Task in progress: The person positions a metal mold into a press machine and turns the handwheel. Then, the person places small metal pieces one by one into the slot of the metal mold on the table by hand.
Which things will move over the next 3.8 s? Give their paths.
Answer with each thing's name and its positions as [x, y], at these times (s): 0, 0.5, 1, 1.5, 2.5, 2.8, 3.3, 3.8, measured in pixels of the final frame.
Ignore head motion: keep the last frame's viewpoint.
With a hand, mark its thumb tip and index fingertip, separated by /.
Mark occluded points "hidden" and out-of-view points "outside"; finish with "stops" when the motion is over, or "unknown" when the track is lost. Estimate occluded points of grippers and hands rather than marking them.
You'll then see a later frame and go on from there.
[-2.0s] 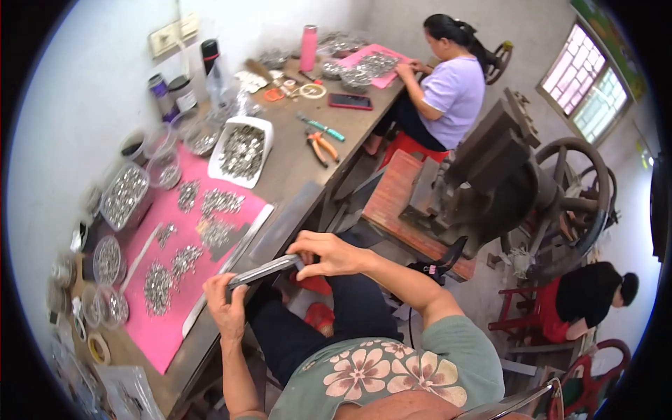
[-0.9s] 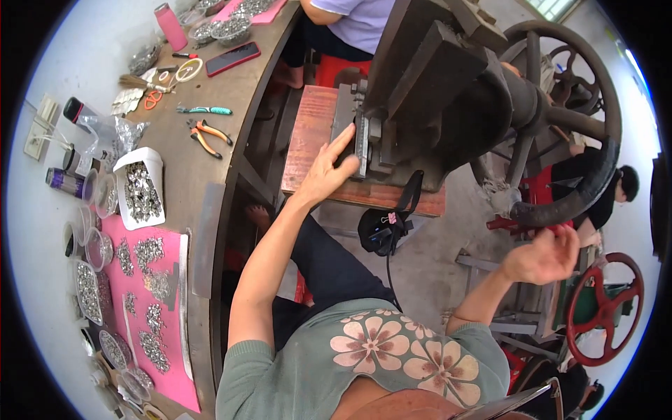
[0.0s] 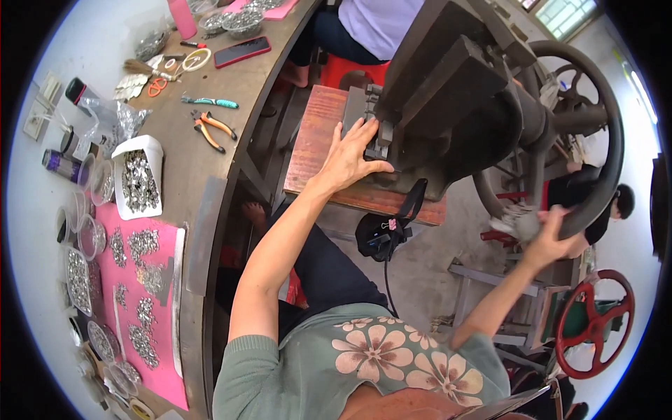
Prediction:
long hinged metal mold: [375, 140] [370, 140] [371, 137] [380, 152] [192, 310] [190, 309] [191, 339] [188, 338]
large dark iron press handwheel: [546, 131] [541, 134] [544, 136] [538, 146] stops
left hand: [389, 173]/[374, 122] [388, 171]/[372, 121] [363, 106]/[365, 81] [368, 166]/[362, 151] [191, 328]/[178, 323] [193, 322]/[180, 320] [196, 382]/[194, 372] [196, 332]/[170, 335]
right hand: [588, 188]/[591, 187] [584, 164]/[594, 158] [620, 116]/[635, 110] [526, 152]/[534, 124] [206, 304]/[180, 295] [200, 302]/[174, 289] [198, 301]/[179, 292] [187, 297]/[180, 300]

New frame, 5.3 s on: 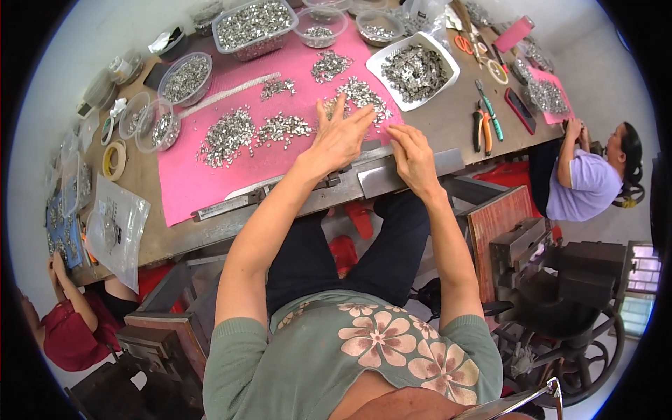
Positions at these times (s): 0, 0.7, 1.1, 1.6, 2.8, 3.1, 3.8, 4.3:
silver metal link band strip: [362, 155] [358, 157] [358, 157] [358, 157] [328, 166] [348, 160] [356, 156] [356, 156]
left hand: [359, 129]/[371, 110] [371, 129]/[371, 124] [362, 126]/[359, 121] [368, 129]/[368, 125] [309, 178]/[307, 170] [322, 166]/[317, 156] [368, 120]/[367, 116] [363, 117]/[364, 114]
right hand: [391, 143]/[388, 131] [380, 132]/[383, 129] [380, 132]/[384, 130] [383, 133]/[388, 131] [346, 160]/[345, 156] [379, 129]/[385, 129] stops

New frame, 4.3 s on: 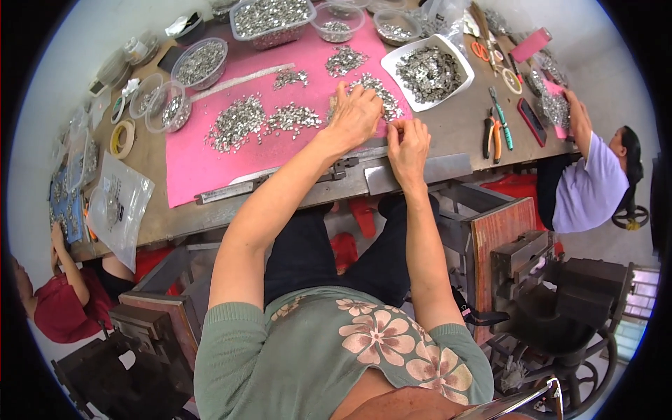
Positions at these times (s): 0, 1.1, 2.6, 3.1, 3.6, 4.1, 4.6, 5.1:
silver metal link band strip: [363, 152] [326, 158] [277, 169] stops
left hand: [376, 113]/[377, 111] [305, 155]/[302, 152] [260, 155]/[254, 132] [279, 171]/[276, 146] [262, 145]/[260, 141] [271, 141]/[271, 135] [284, 175]/[280, 171] [284, 175]/[279, 169]
right hand: [390, 127]/[395, 127] [351, 156]/[348, 151] [308, 137]/[298, 130] [307, 151]/[291, 141] [294, 140]/[293, 134] [288, 139]/[289, 134] [291, 140]/[290, 137] [300, 174]/[298, 168]

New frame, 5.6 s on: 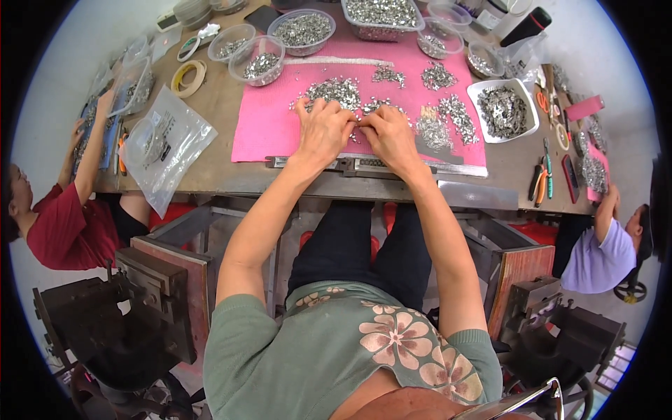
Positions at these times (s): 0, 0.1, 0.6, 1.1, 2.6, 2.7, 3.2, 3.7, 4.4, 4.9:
left hand: [351, 122]/[349, 119] [352, 122]/[351, 119] [364, 159]/[363, 154] [359, 158]/[360, 152] [334, 125]/[333, 121] [334, 125]/[332, 121] [333, 125]/[331, 121] [347, 137]/[345, 134] [347, 138]/[347, 134] [337, 118]/[337, 113]
right hand: [365, 127]/[365, 122] [362, 126]/[363, 121] [380, 163]/[385, 160] [380, 157]/[380, 152] [385, 160]/[386, 158] [378, 149]/[378, 145] [348, 124]/[350, 119] [385, 145]/[389, 142] [388, 157]/[389, 153] [359, 143]/[364, 140]

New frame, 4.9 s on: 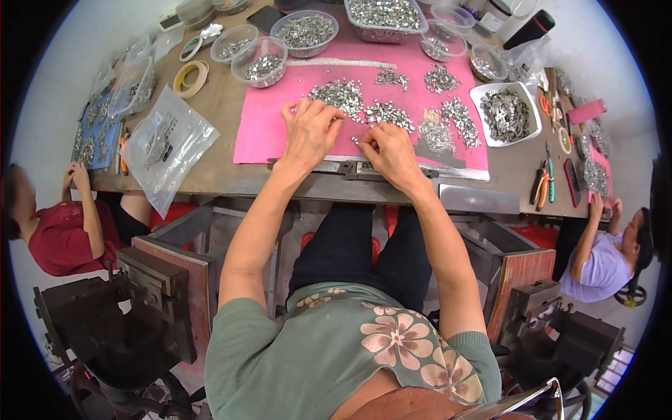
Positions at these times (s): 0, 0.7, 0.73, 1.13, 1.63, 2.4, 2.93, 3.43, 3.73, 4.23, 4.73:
silver metal link band strip: [353, 159] [353, 159] [353, 159] [353, 159] [353, 159] [379, 162] [393, 163] [391, 163] [391, 173] [387, 178] [381, 166]
left hand: [339, 120]/[339, 116] [352, 139]/[353, 135] [351, 139]/[352, 136] [341, 141]/[338, 137] [350, 145]/[346, 140] [391, 168]/[390, 165] [365, 162]/[364, 157] [369, 169]/[366, 155] [351, 180]/[340, 164] [350, 187]/[340, 175] [372, 147]/[362, 113]
right hand: [361, 146]/[366, 143] [389, 149]/[392, 147] [393, 152]/[396, 150] [398, 170]/[402, 167] [372, 130]/[372, 127] [390, 133]/[392, 128] [401, 167]/[407, 161] [405, 169]/[411, 160] [411, 187]/[423, 169] [412, 190]/[425, 176] [404, 146]/[404, 127]

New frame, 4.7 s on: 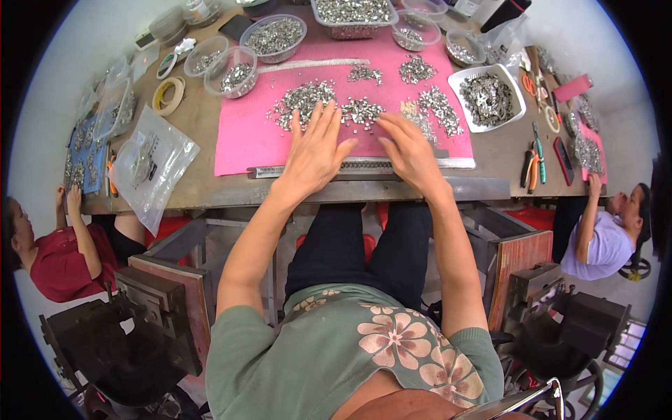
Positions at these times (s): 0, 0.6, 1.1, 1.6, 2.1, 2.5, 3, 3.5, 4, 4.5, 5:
silver metal link band strip: [368, 163] [368, 163] [368, 163] [368, 163] [368, 163] [368, 163] [358, 161] [350, 160] stops
left hand: [351, 146]/[337, 113] [319, 142]/[321, 138] [324, 144]/[323, 139] [328, 143]/[325, 138] [328, 144]/[326, 139] [331, 151]/[328, 145] [339, 168]/[338, 160] [352, 166]/[343, 150] [344, 166]/[343, 155] [336, 143]/[331, 138] [334, 137]/[330, 134]
right hand: [383, 142]/[381, 122] [389, 148]/[382, 138] [375, 142]/[372, 137] [362, 144]/[364, 141] [350, 146]/[345, 140] [351, 152]/[352, 146] [354, 166]/[355, 160] [358, 140]/[364, 137] [361, 162]/[361, 158] [356, 137]/[356, 133] [359, 135]/[359, 130]

